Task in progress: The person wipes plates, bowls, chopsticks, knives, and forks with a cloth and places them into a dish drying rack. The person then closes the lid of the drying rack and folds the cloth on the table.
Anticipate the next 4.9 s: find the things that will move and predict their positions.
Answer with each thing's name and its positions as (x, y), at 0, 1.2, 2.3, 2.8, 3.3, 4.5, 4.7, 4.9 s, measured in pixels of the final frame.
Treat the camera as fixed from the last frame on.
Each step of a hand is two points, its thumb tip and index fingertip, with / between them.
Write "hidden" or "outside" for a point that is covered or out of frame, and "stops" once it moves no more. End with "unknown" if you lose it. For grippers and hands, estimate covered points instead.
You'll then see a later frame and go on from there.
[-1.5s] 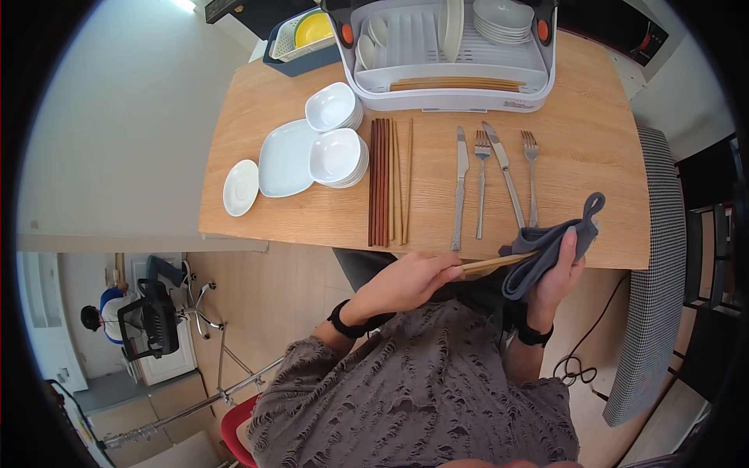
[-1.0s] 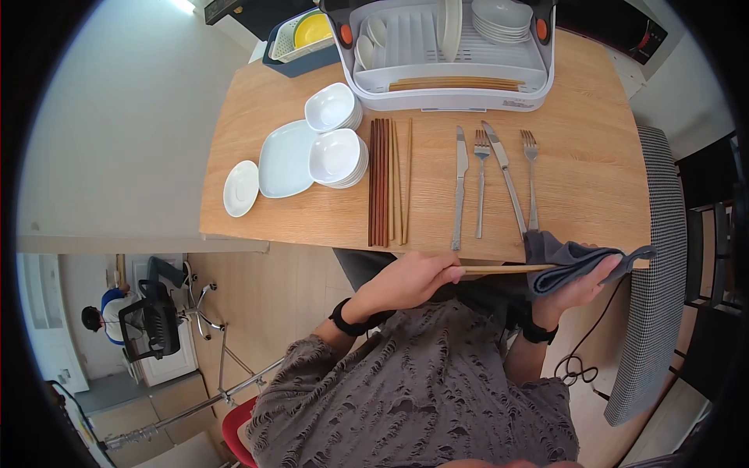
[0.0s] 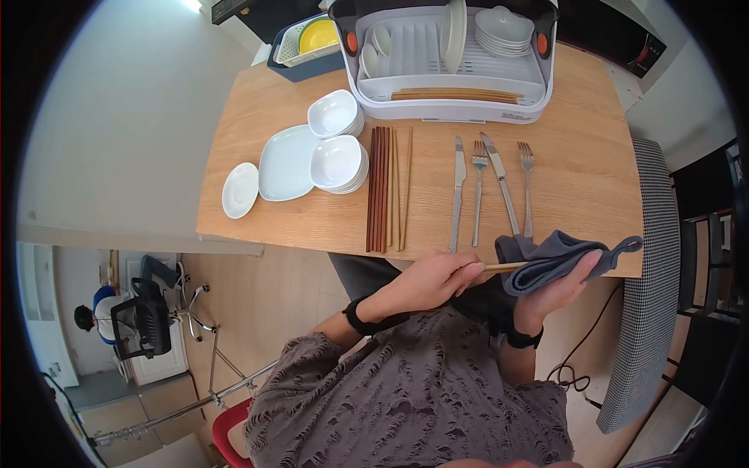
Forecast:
dark gray cloth: (552, 261) (503, 258) (559, 265) (556, 263) (552, 266) (541, 259) stops
bunch of light wooden chopsticks: (515, 266) (518, 248) (469, 101) (465, 92) (463, 93) hidden hidden hidden
bunch of light wooden chopsticks: (401, 190) (401, 190) (401, 190) (401, 190) (401, 190) (412, 185) (417, 187) (422, 188)
left hand: (480, 269)/(473, 276) (480, 262)/(468, 271) (444, 109)/(443, 105) (430, 88)/(432, 85) (431, 89)/(430, 88) (426, 202)/(405, 195) (430, 208)/(408, 204) (429, 204)/(411, 206)
right hand: (599, 257)/(583, 237) (528, 249)/(511, 239) (600, 257)/(588, 241) (597, 254)/(585, 240) (594, 258)/(581, 242) (580, 244)/(568, 233) stops

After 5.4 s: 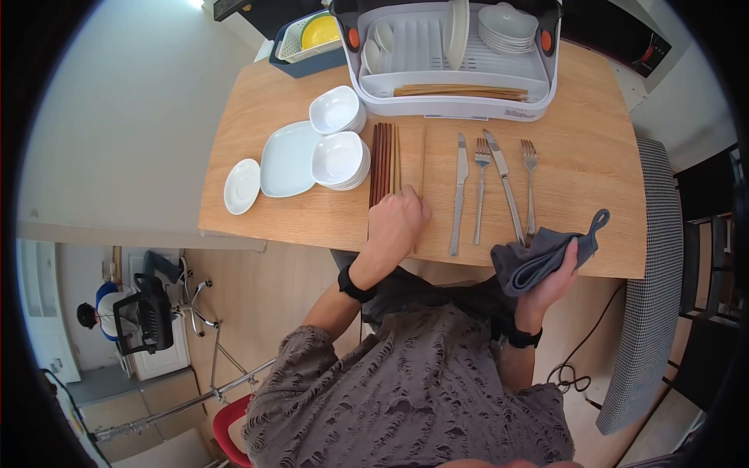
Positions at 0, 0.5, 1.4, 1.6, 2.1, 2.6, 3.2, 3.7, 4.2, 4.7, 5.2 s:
dark gray cloth: (537, 259) (534, 259) (533, 259) (531, 258) (531, 258) (532, 258) (514, 258) (534, 292) (537, 296) (527, 246) (517, 268)
bunch of light wooden chopsticks: (419, 187) (423, 190) (405, 190) (404, 190) (396, 189) (403, 175) (520, 264) (506, 295) (512, 275) (518, 249) (505, 264)
left hand: (422, 201)/(408, 206) (427, 203)/(412, 212) (415, 203)/(397, 200) (414, 201)/(398, 201) (406, 200)/(389, 200) (409, 200)/(393, 211) (489, 282)/(481, 283) (496, 305)/(497, 298) (501, 299)/(502, 291) (480, 263)/(477, 252) (457, 274)/(460, 256)
right hand: (579, 243)/(564, 233) (574, 242)/(558, 234) (573, 241)/(557, 235) (570, 241)/(554, 235) (569, 240)/(554, 235) (571, 241)/(556, 233) (562, 271)/(543, 243) (584, 273)/(552, 280) (596, 288)/(560, 288) (564, 231)/(555, 223) (551, 255)/(538, 251)

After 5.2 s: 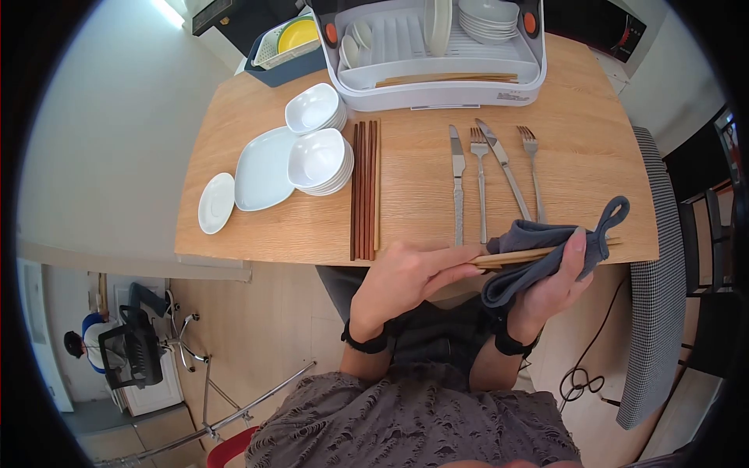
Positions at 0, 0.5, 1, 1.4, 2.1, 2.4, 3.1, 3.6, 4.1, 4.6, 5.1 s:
dark gray cloth: (542, 257) (582, 271) (562, 247) (576, 250) (555, 245) (579, 241) (567, 249) (567, 248) (564, 248) (560, 249) (557, 247)
bunch of light wooden chopsticks: (527, 255) (462, 265) (473, 48) (471, 76) hidden hidden hidden hidden hidden hidden hidden
bunch of mixed brown and light chopsticks: (372, 190) (372, 190) (372, 190) (372, 190) (372, 190) (372, 190) (387, 188) (395, 186) (395, 185) (388, 184) (382, 183)
left hand: (471, 274)/(471, 252) (393, 275)/(389, 258) (414, 65)/(417, 57) (430, 78)/(435, 69) (425, 153)/(407, 145) (387, 230)/(361, 225) (380, 240)/(355, 246) (382, 238)/(359, 245) (378, 235)/(358, 242) (375, 234)/(361, 237) (367, 238)/(360, 242)
right hand: (581, 234)/(563, 234) (631, 263)/(617, 237) (631, 273)/(626, 246) (643, 266)/(638, 237) (612, 238)/(596, 211) (617, 252)/(603, 219) (615, 254)/(600, 220) (616, 250)/(597, 219) (612, 246)/(592, 215) (607, 241)/(588, 210) (604, 238)/(584, 207)

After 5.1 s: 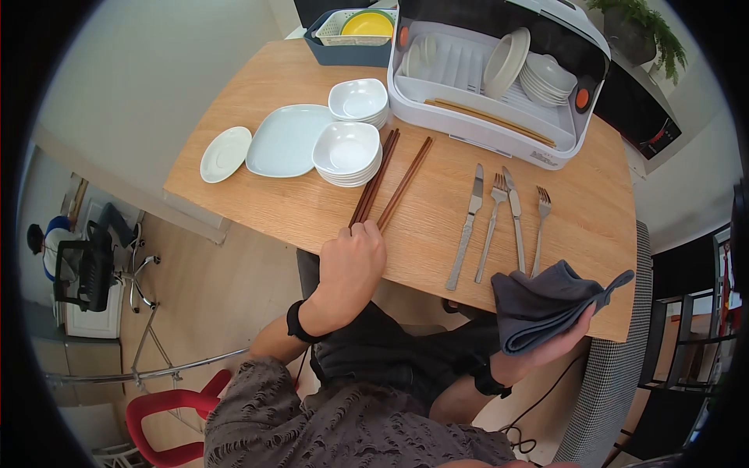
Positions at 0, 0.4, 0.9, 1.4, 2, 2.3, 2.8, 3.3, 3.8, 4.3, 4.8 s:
dark gray cloth: (547, 304) (543, 304) (511, 284) (507, 290) (535, 301) (537, 303) (540, 314) (539, 315) (516, 317) (544, 327) (562, 325)
bunch of mixed brown and light chopsticks: (399, 194) (412, 202) (488, 242) (528, 269) (498, 303) (489, 300) (486, 306) (480, 315) (540, 309) (513, 325) (502, 262)
left hand: (372, 242)/(364, 243) (381, 246)/(373, 246) (434, 304)/(424, 305) (480, 320)/(487, 297) (452, 305)/(448, 302) (447, 294)/(444, 291) (439, 310)/(434, 298) (434, 317)/(433, 303) (486, 327)/(489, 312) (464, 321)/(464, 313) (459, 247)/(457, 235)
right hand: (591, 307)/(580, 275) (589, 302)/(576, 274) (561, 282)/(540, 256) (534, 279)/(518, 267) (582, 296)/(564, 273) (582, 299)/(568, 276) (579, 297)/(571, 291) (588, 302)/(572, 295) (558, 313)/(535, 290) (597, 325)/(578, 316) (606, 326)/(596, 312)

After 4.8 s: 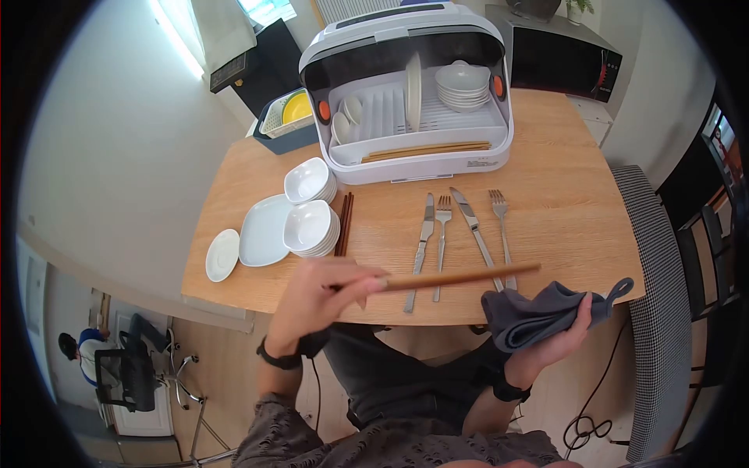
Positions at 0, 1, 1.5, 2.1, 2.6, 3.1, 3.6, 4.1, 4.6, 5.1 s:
dark gray cloth: (541, 314) (539, 314) (525, 309) (505, 314) (494, 319) (499, 291) (454, 292) (466, 303) (477, 310) (483, 314)
bunch of mixed brown and light chopsticks: (439, 280) (436, 148) (422, 152) stops
bunch of dark brown chopsticks: (343, 238) (343, 238) (343, 238) (350, 250) (350, 251) (360, 253) (495, 268) (518, 280) (515, 295) (515, 303)
left hand: (382, 282)/(384, 272) (398, 154)/(404, 145) (376, 243)/(365, 233) (351, 281)/(331, 287) (344, 289)/(329, 290) (325, 288)/(323, 293) (436, 320)/(437, 305) (444, 331)/(455, 313) (448, 338)/(457, 320) (452, 340)/(455, 323)
right hand: (588, 296)/(577, 286) (583, 295)/(572, 293) (569, 284)/(557, 284) (558, 283)/(543, 284) (549, 285)/(533, 286) (563, 286)/(541, 259) (494, 323)/(475, 288) (488, 297)/(476, 281) (509, 295)/(496, 283) (521, 301)/(498, 291)

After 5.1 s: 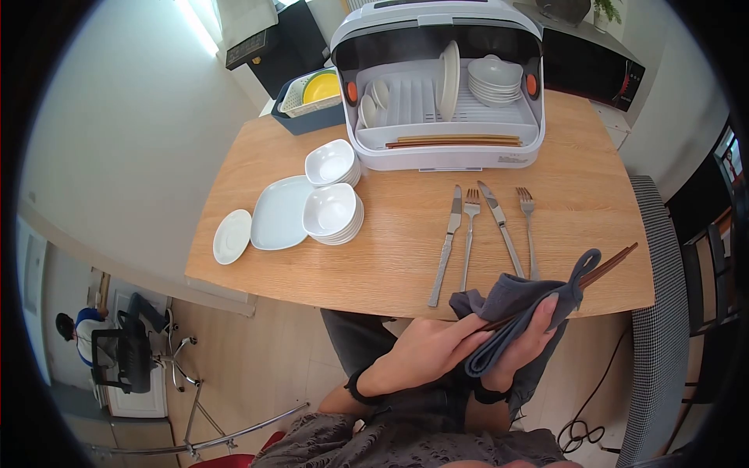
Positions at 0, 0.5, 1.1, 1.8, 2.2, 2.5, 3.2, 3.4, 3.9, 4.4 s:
dark gray cloth: (517, 311) (536, 309) (497, 304) (540, 303) (548, 303) (523, 303) (529, 302) (550, 303) (547, 302) (559, 299)
bunch of dark brown chopsticks: (545, 302) (528, 319) (527, 293) (506, 321) (505, 322) (509, 315) (508, 314) (501, 324) (467, 320) (445, 219)
left hand: (486, 337)/(489, 320) (474, 345)/(469, 334) (466, 336)/(469, 320) (449, 343)/(450, 335) (449, 343)/(450, 334) (452, 338)/(453, 330) (453, 339)/(453, 329) (450, 344)/(450, 334) (402, 330)/(400, 318) (362, 248)/(366, 257)
right hand: (556, 300)/(532, 289) (585, 299)/(564, 281) (525, 296)/(518, 282) (578, 290)/(563, 276) (590, 290)/(569, 280) (570, 289)/(554, 272) (573, 286)/(559, 269) (593, 290)/(572, 279) (591, 294)/(575, 282) (602, 290)/(584, 274)

